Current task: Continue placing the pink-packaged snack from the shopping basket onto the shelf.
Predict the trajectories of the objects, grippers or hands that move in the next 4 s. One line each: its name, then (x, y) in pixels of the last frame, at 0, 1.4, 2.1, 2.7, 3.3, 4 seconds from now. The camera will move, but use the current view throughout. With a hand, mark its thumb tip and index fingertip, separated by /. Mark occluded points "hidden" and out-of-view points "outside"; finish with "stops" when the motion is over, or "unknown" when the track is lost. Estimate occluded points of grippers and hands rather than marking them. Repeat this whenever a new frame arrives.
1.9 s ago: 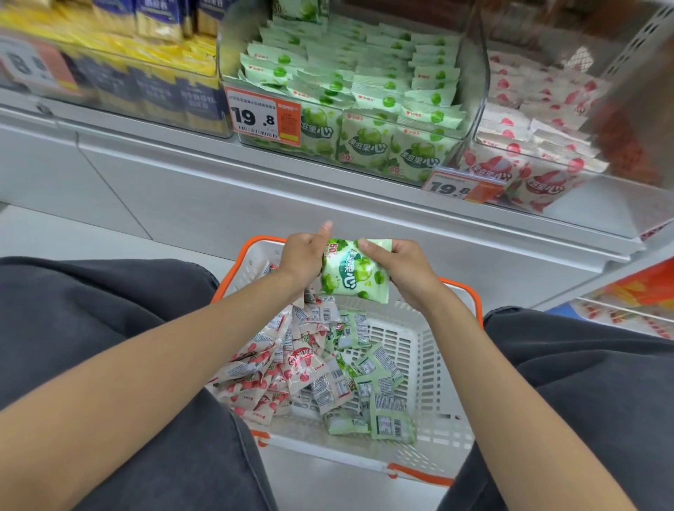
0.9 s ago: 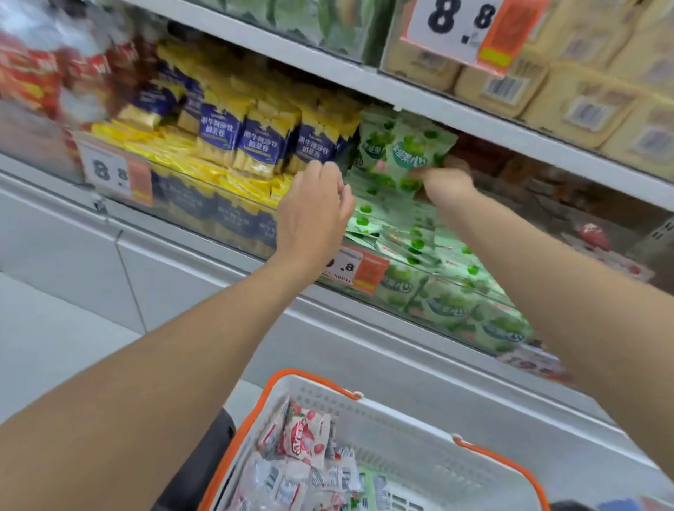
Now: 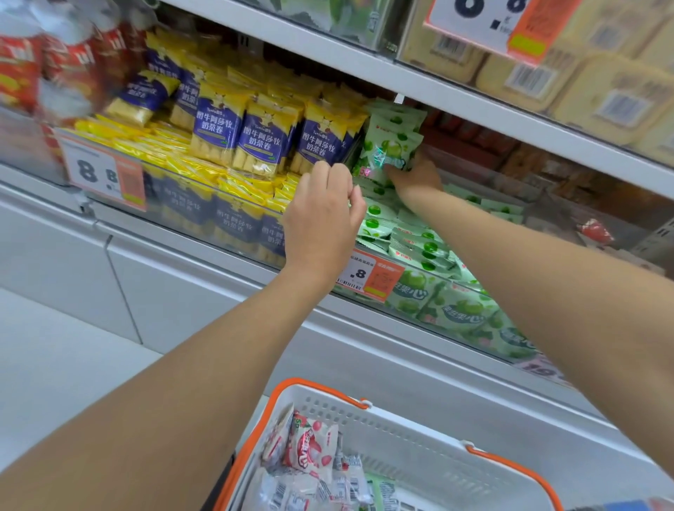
green apple candy packet: (388, 154) hidden hidden (370, 157) stops
green apple candy packet: hidden outside outside outside (489, 450) (423, 160)
left hand: (347, 187)/(338, 197) outside (485, 509)/(472, 501) (482, 459)/(467, 443) (392, 388)/(414, 411) (337, 198)/(339, 195)
right hand: (387, 162)/(411, 148) outside (507, 461)/outside (469, 502)/outside (476, 456)/(470, 433) (436, 142)/(435, 146)

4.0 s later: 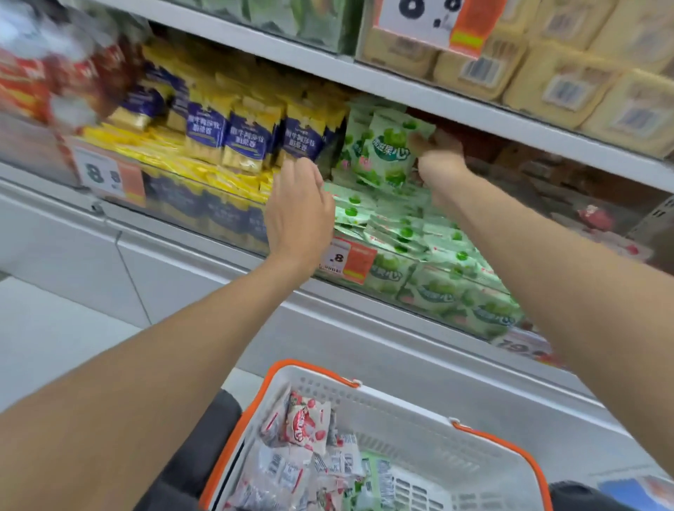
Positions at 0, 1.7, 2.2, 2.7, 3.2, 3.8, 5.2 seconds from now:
green apple candy packet: (392, 151) (362, 154) stops
green apple candy packet: outside outside outside (444, 488) (474, 436) (483, 398) (366, 147)
left hand: (315, 189)/(315, 186) (367, 419)/(367, 431) (333, 497)/(338, 502) (408, 498)/(403, 438) (444, 393)/(437, 400) (445, 389)/(438, 386) (350, 215)/(345, 226)
right hand: (410, 134)/(410, 138) (412, 456)/(399, 450) outside (439, 466)/(440, 472) (457, 429)/(446, 419) (481, 360)/(477, 363) (352, 167)/(375, 164)

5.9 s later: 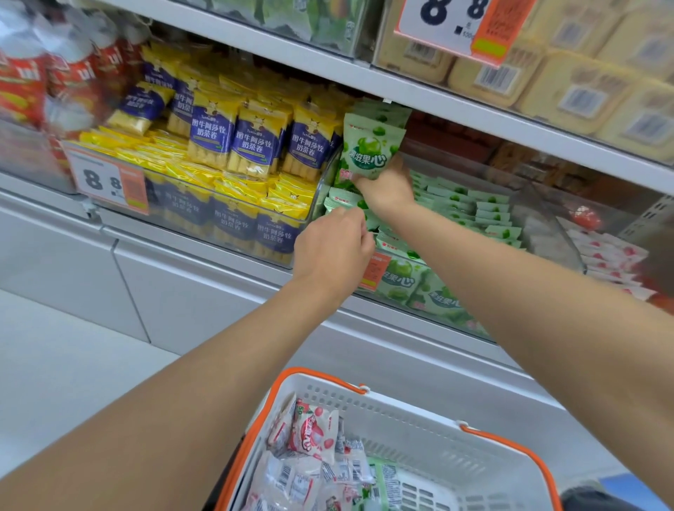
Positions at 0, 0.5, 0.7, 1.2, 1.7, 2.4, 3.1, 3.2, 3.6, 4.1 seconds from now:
green apple candy packet: outside outside outside outside outside (413, 454) (439, 406) (444, 385) (446, 287) (377, 166)
left hand: (364, 223)/(358, 231) (363, 221)/(358, 231) (365, 225)/(361, 236) (391, 392)/(389, 407) (353, 500)/outside (403, 404)/(391, 443) (408, 370)/(416, 377) (397, 353)/(409, 363) (411, 256)/(412, 288) (330, 172)/(324, 158)
right hand: (349, 173)/(385, 163) (380, 169)/(389, 166) (398, 185)/(415, 169) (442, 421)/(429, 414) outside (410, 442)/(416, 465) (448, 396)/(456, 379) (455, 366)/(468, 356) (440, 283)/(462, 259) (380, 164)/(394, 167)

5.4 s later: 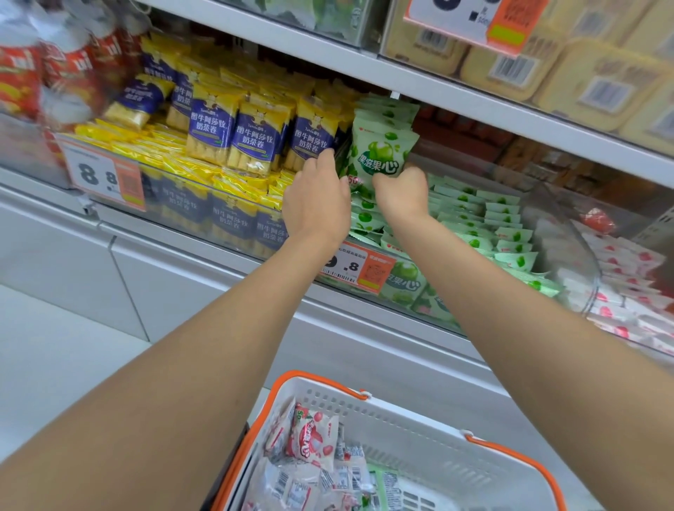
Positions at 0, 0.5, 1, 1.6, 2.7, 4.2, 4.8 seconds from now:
green apple candy packet: outside outside outside outside (442, 380) (371, 168) (364, 168)
left hand: (343, 170)/(328, 146) (377, 212)/(376, 200) (364, 481)/(356, 504) outside (424, 386)/(402, 322) (355, 175)/(340, 129) (356, 180)/(331, 135)
right hand: (376, 179)/(382, 179) (426, 216)/(427, 187) outside outside (482, 400)/(478, 397) (368, 180)/(387, 173) (385, 201)/(409, 171)

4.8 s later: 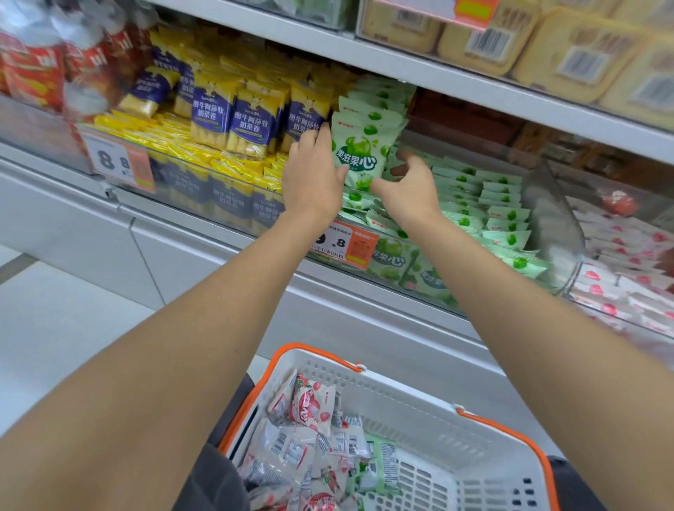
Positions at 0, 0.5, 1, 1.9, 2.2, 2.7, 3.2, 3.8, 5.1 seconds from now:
green apple candy packet: (360, 151) (342, 152) (342, 152) (342, 152) (342, 152) (342, 152) (342, 152) (342, 152) hidden
green apple candy packet: outside outside outside outside outside (401, 421) (412, 363) (401, 195) (358, 148)
left hand: (347, 161)/(322, 118) (377, 298)/(375, 295) (336, 448)/(347, 456) (343, 467)/(346, 469) (344, 467)/(347, 469) (380, 382)/(378, 433) (413, 355)/(409, 344) (392, 182)/(382, 198) (351, 157)/(326, 129)
right hand: (373, 180)/(399, 151) (398, 331)/(387, 323) outside outside outside (420, 427)/(414, 419) (437, 395)/(438, 369) (408, 226)/(421, 217) (369, 132)/(367, 138)

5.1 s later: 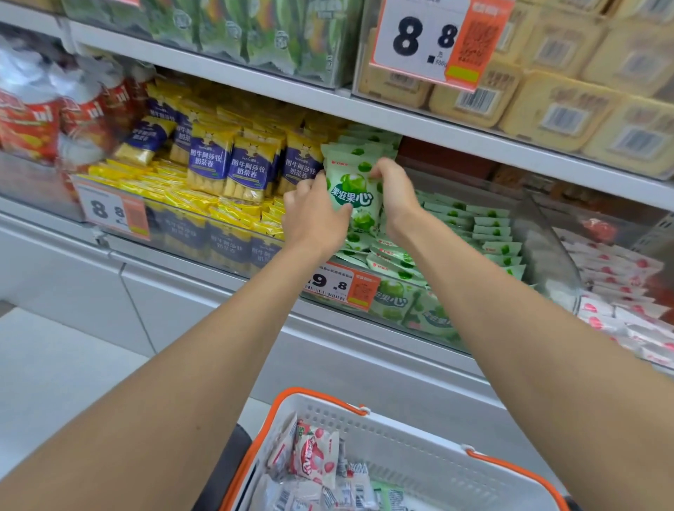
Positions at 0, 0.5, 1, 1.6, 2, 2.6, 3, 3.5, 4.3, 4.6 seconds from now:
green apple candy packet: (354, 190) (359, 189) (348, 208) (330, 206) stops
green apple candy packet: (389, 497) (389, 497) (389, 497) (389, 497) outside (408, 437) (425, 356) (382, 225) (355, 203) (355, 210)
left hand: (349, 200)/(323, 173) (344, 198)/(319, 166) (347, 221)/(306, 173) (368, 430)/(370, 436) (345, 484)/(353, 500) (412, 432)/(405, 442) (432, 377)/(416, 355) (383, 227)/(361, 222) (330, 211)/(317, 160) (335, 197)/(311, 158)
right hand: (366, 177)/(365, 182) (361, 212)/(369, 199) (397, 245)/(404, 212) (410, 510)/outside outside (437, 467)/(430, 444) (472, 400)/(458, 372) (409, 232)/(427, 205) (354, 220)/(384, 211) (373, 204)/(392, 201)

